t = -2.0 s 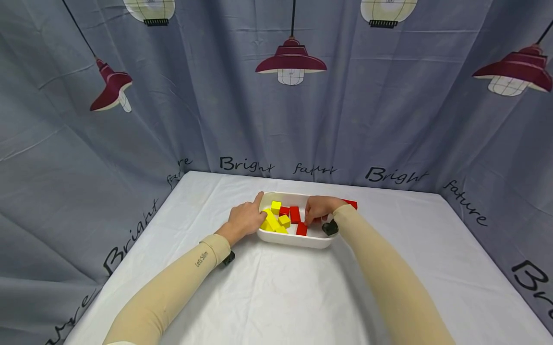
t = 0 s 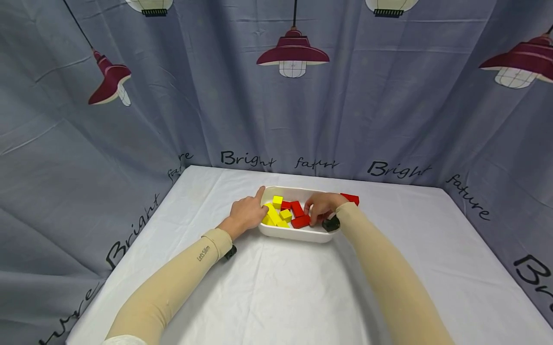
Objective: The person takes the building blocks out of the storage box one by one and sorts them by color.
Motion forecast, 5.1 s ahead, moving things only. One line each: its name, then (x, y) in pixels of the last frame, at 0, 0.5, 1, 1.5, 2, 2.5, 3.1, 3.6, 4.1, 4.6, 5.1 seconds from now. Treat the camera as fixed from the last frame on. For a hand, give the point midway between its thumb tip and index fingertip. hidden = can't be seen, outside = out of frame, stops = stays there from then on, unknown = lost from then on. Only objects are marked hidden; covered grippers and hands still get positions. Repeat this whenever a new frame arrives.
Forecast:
flat red rectangular block: (301, 221) (299, 222) (300, 220) (311, 209) (324, 198) (340, 193) (358, 193) (367, 195) (373, 202) (369, 207) (367, 206)
right hand: (315, 221) (314, 222) (315, 220) (326, 209) (339, 200) (355, 196) (371, 197) (381, 197) (388, 204) (384, 209) (382, 207)

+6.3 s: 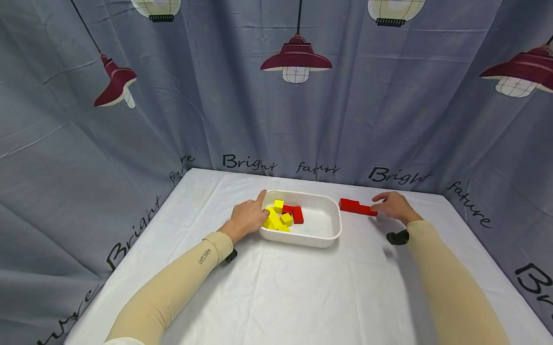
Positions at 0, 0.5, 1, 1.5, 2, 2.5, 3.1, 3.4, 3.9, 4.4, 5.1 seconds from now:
right hand: (378, 205) (368, 200) (355, 198) (338, 199) (321, 202) (313, 208) (313, 209) (310, 209) (308, 212) (308, 217) (310, 219)

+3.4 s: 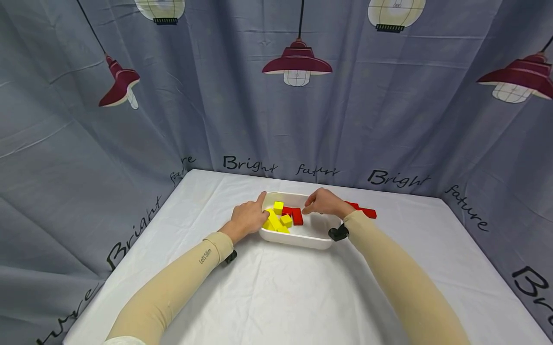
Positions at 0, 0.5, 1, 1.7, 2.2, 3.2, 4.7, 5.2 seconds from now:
red rectangular block: (297, 217) (297, 217) (297, 217) (300, 216) (300, 215) (300, 216) (315, 204) (328, 202)
right hand: (310, 210) (307, 214) (308, 219) (310, 220) (313, 220) (312, 224) (330, 208) (342, 206)

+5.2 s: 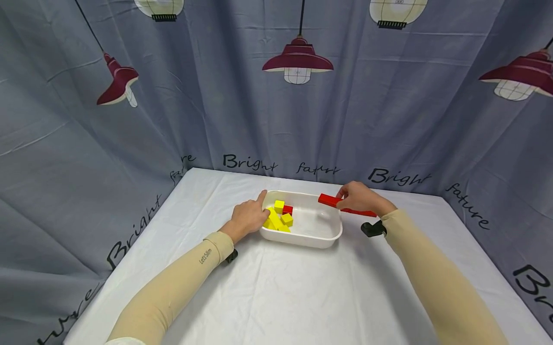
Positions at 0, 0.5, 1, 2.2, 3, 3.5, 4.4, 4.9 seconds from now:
red rectangular block: (329, 201) (346, 202) (356, 210) (350, 216) stops
right hand: (343, 205) (360, 206) (367, 213) (363, 219) (360, 218) (363, 218) (361, 216) (357, 209)

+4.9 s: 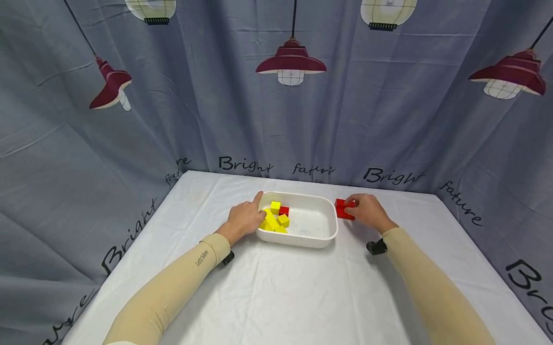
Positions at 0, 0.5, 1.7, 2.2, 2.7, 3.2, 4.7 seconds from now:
small red cube: (283, 211) (283, 211) (283, 211) (283, 211) (283, 211) (284, 211) (305, 197)
right hand: (352, 208) (338, 201) (307, 205) (300, 209) (295, 212) (293, 214) (316, 198)

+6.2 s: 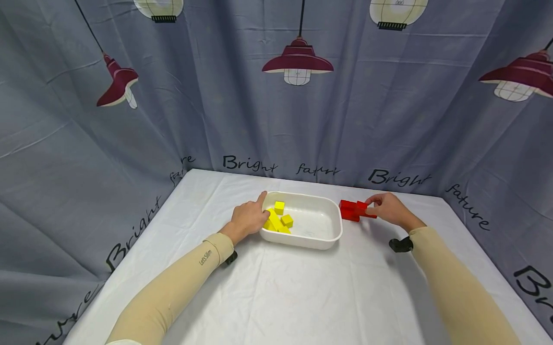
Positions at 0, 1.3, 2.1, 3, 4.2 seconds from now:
right hand: (372, 208) (378, 216) (376, 213) (354, 203) (320, 206)

